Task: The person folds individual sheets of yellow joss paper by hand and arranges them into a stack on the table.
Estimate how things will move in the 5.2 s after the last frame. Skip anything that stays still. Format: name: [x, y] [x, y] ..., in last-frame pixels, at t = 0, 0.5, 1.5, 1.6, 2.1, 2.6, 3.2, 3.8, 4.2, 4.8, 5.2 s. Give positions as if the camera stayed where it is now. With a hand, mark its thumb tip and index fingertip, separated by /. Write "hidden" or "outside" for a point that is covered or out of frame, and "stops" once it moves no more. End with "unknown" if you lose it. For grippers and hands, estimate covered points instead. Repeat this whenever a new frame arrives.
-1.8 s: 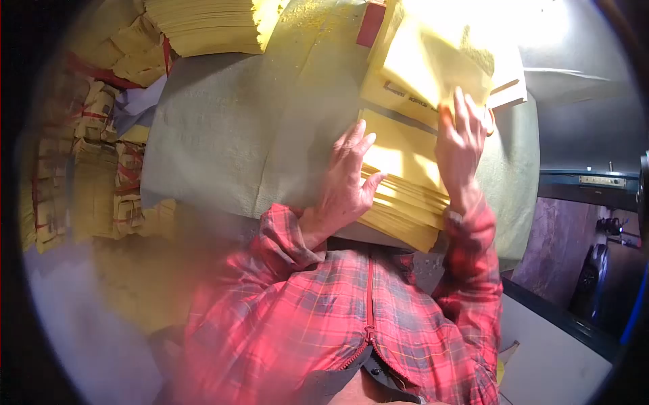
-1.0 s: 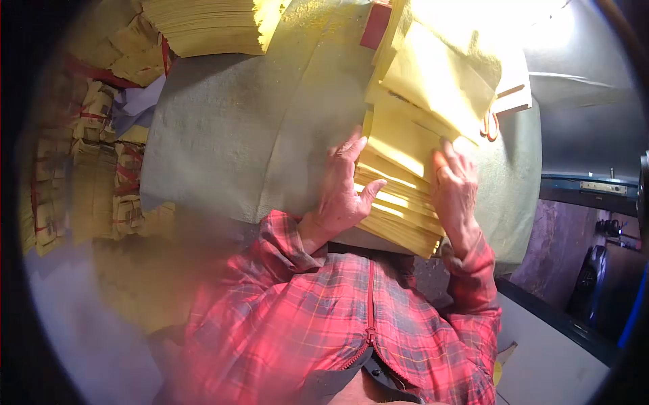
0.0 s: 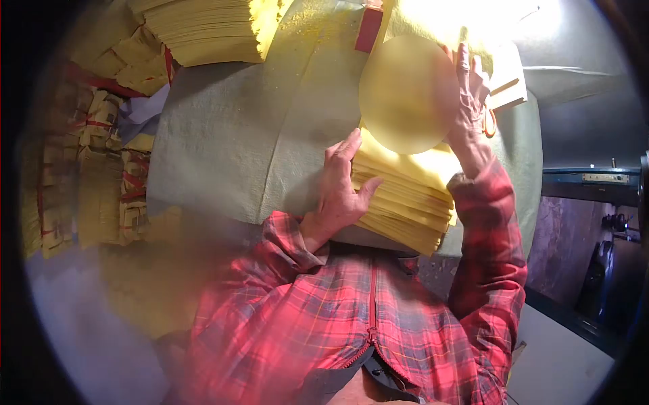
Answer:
yellow joss paper sheet: hidden hidden [431, 65] [416, 109] [404, 134] hidden hidden hidden hidden hidden hidden
yellow joss paper sheet: hidden hidden hidden [434, 48] [433, 54] [408, 142] hidden hidden hidden hidden hidden
yellow joss paper sheet: hidden hidden hidden hidden hidden [430, 61] [402, 120] [404, 140] [409, 156] hidden hidden
yellow joss paper sheet: hidden hidden hidden hidden hidden hidden [431, 60] [431, 60] [431, 60] [408, 133] [407, 144]
left hand: [378, 176]/[358, 132] [379, 176]/[358, 132] [380, 178]/[360, 135] [379, 177]/[359, 135] [380, 180]/[361, 137] [382, 179]/[361, 134] [382, 181]/[361, 137] [411, 175]/[409, 147] [391, 179]/[391, 151] [385, 184]/[369, 140] [383, 184]/[365, 140]
right hand: [428, 86]/[439, 49] [416, 140]/[417, 104] [440, 114]/[445, 96] [433, 146]/[437, 132] [445, 102]/[446, 78] [442, 90]/[443, 63] [430, 105]/[434, 70] [403, 176]/[410, 149] [439, 153]/[456, 108] [427, 165]/[426, 144] [451, 98]/[453, 76]

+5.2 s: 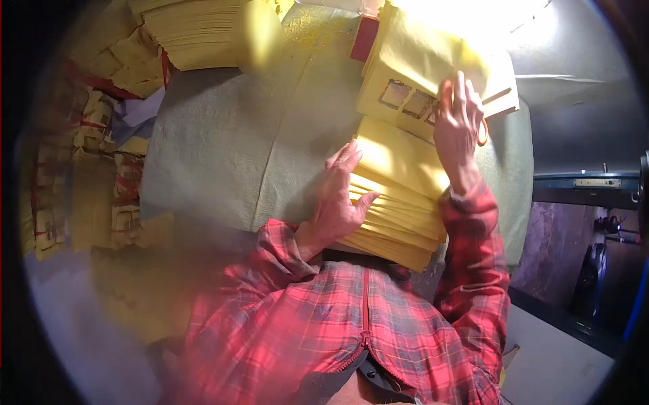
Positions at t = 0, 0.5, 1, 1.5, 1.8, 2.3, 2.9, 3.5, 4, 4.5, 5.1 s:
yellow joss paper sheet: [428, 59] [394, 135] [388, 147] [393, 140] [410, 143] [499, 94] hidden hidden hidden hidden hidden
yellow joss paper sheet: hidden [424, 78] [424, 78] [424, 78] [424, 78] [424, 78] [424, 78] [431, 84] [405, 155] hidden hidden
yellow joss paper sheet: hidden hidden hidden hidden hidden hidden hidden hidden [433, 80] [419, 108] [402, 155]
yellow joss paper sheet: hidden hidden hidden hidden hidden hidden hidden hidden hidden [432, 52] [434, 73]
left hand: [376, 192]/[360, 149] [374, 190]/[351, 147] [374, 190]/[352, 146] [382, 171]/[363, 126] [386, 166]/[376, 144] [381, 167]/[371, 153] [420, 189]/[418, 160] [386, 185]/[383, 148] [384, 180]/[373, 134] [384, 187]/[370, 143] [382, 187]/[368, 143]
right hand: [445, 108]/[447, 86] [413, 169]/[420, 147] [401, 172]/[410, 156] [413, 165]/[416, 153] [434, 160]/[436, 148] [525, 114]/[528, 100] [390, 202]/[392, 176] [447, 108]/[456, 73] [425, 201]/[420, 172] [430, 154]/[433, 136] [444, 129]/[441, 108]

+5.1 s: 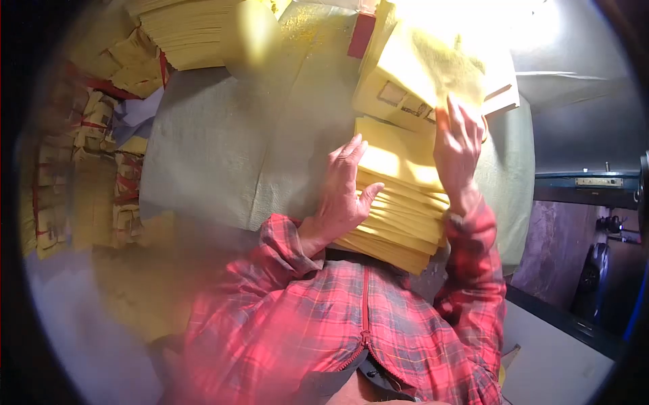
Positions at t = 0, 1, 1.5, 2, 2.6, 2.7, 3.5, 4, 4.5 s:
yellow joss paper sheet: [431, 69] [393, 146] hidden hidden hidden hidden hidden hidden hidden
yellow joss paper sheet: hidden [421, 69] [398, 140] [389, 148] [391, 141] [393, 138] [414, 113] hidden hidden
yellow joss paper sheet: hidden hidden [419, 69] [419, 69] [419, 69] [419, 69] [419, 69] [419, 69] [390, 126]
left hand: [378, 185]/[363, 140] [377, 186]/[359, 142] [378, 186]/[358, 140] [376, 185]/[355, 140] [370, 167]/[346, 126] [379, 160]/[360, 122] [374, 169]/[356, 135] [376, 179]/[362, 140] [375, 181]/[356, 138]
right hand: [442, 126]/[439, 104] [419, 117]/[419, 80] [414, 188]/[410, 173] [401, 165]/[411, 142] [414, 163]/[417, 149] [414, 164]/[418, 150] [438, 136]/[445, 119] [430, 102]/[432, 64] [420, 161]/[420, 136]

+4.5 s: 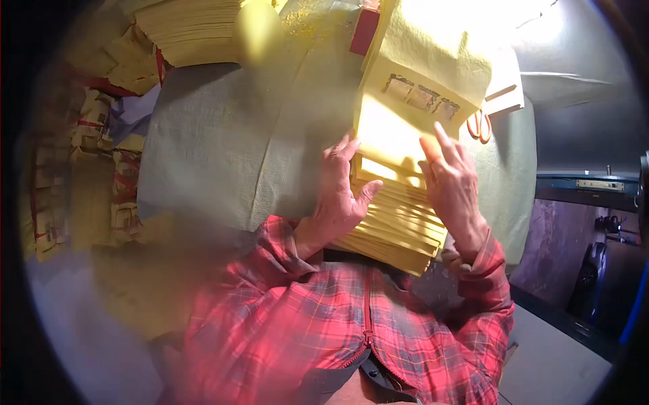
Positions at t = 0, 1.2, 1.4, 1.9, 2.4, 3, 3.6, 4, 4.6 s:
yellow joss paper sheet: hidden [429, 62] [429, 49] [393, 144] hidden hidden hidden hidden hidden
yellow joss paper sheet: hidden hidden hidden [426, 59] [431, 74] [391, 137] hidden hidden hidden
yellow joss paper sheet: hidden hidden hidden hidden hidden [430, 68] [408, 119] [397, 134] hidden
yellow joss paper sheet: hidden hidden hidden hidden hidden hidden [430, 53] [428, 54] [391, 120]
right hand: [423, 163]/[424, 137] [418, 142]/[423, 104] [442, 93]/[445, 67] [420, 126]/[424, 87] [428, 164]/[429, 143] [404, 177]/[404, 139] [424, 156]/[425, 138] [437, 93]/[444, 62] [403, 182]/[406, 157]

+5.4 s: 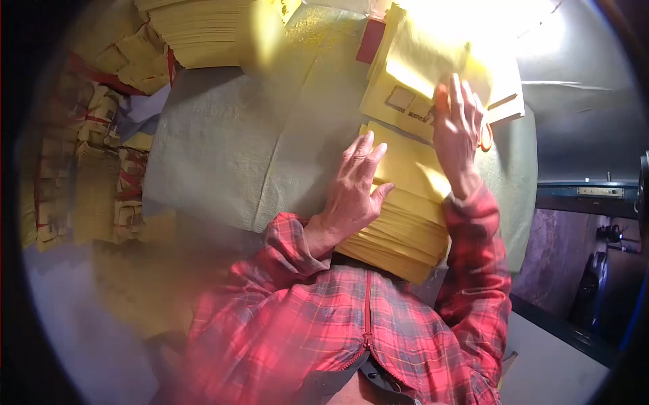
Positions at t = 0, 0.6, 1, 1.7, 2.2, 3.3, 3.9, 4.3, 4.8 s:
yellow joss paper sheet: [431, 63] [407, 157] hidden hidden hidden hidden hidden hidden hidden
yellow joss paper sheet: hidden [429, 71] [402, 135] hidden hidden hidden hidden hidden hidden
yellow joss paper sheet: hidden hidden [435, 72] [435, 72] [411, 127] [393, 135] [412, 165] hidden hidden
yellow joss paper sheet: hidden hidden hidden hidden hidden hidden [433, 73] [403, 145] hidden
left hand: [389, 186]/[382, 144] [389, 188]/[378, 144] [388, 186]/[373, 141] [387, 188]/[371, 143] [385, 188]/[368, 143] [446, 191]/[450, 153] [392, 190]/[389, 152] [382, 181]/[373, 140] [382, 175]/[379, 135]
right hand: [436, 112]/[442, 88] [444, 99]/[448, 73] [414, 190]/[414, 165] [432, 152]/[436, 126] [424, 175]/[425, 160] [410, 184]/[413, 161] [438, 117]/[449, 77] [411, 190]/[410, 176] [431, 111]/[439, 96]

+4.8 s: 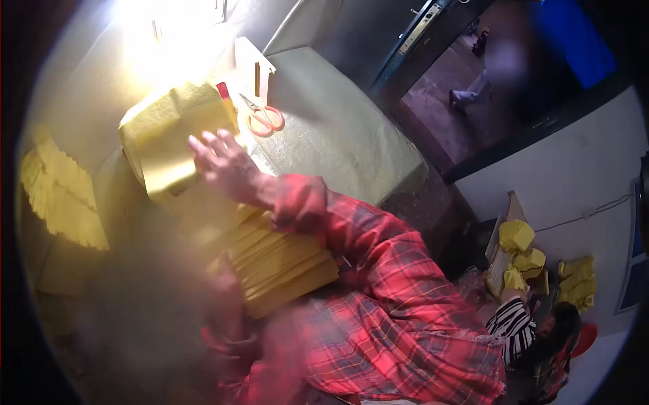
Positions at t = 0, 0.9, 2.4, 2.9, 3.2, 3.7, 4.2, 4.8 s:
yellow joss paper sheet: hidden hidden [175, 148] [198, 213] [122, 322] [122, 322] [122, 322] [226, 214]
left hand: [223, 255]/[186, 238] [232, 259]/[185, 252] [232, 260]/[186, 251] [149, 279]/[99, 253] [204, 376]/[101, 317] unknown
right hand: [206, 170]/[198, 153] [262, 231]/[247, 222] [215, 184]/[192, 169] [247, 213]/[231, 201] [187, 217]/[147, 185] [229, 263]/[163, 201] [156, 239]/[113, 179] [269, 238]/[252, 224]

